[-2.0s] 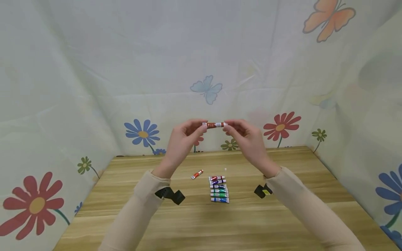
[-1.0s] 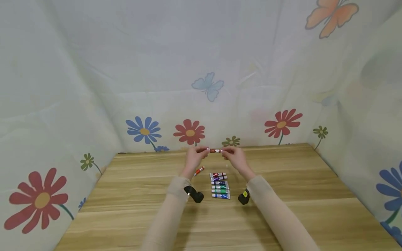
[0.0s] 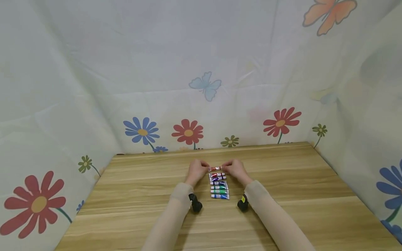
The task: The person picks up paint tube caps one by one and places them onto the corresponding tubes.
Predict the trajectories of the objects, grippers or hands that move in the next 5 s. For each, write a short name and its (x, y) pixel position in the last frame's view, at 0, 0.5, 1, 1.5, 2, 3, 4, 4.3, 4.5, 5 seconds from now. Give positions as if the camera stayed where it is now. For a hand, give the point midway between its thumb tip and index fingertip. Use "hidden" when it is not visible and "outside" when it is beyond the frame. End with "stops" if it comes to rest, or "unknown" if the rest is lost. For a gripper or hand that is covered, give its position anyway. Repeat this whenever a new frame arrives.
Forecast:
orange paint tube: hidden hidden (196, 170) (195, 170) (196, 171) (193, 146) (212, 142) (212, 144) (212, 145) (215, 145)
small white tube cap: (225, 166) (225, 166) (225, 166) (225, 165) (225, 166) (228, 147) (224, 141) stops
left hand: (206, 166) (206, 167) (194, 164) (190, 170) (191, 171) (187, 146) (201, 142) (202, 143) (203, 145) (207, 149)
right hand: (218, 167) (218, 167) (224, 164) (222, 164) (221, 165) (225, 146) (220, 143) stops

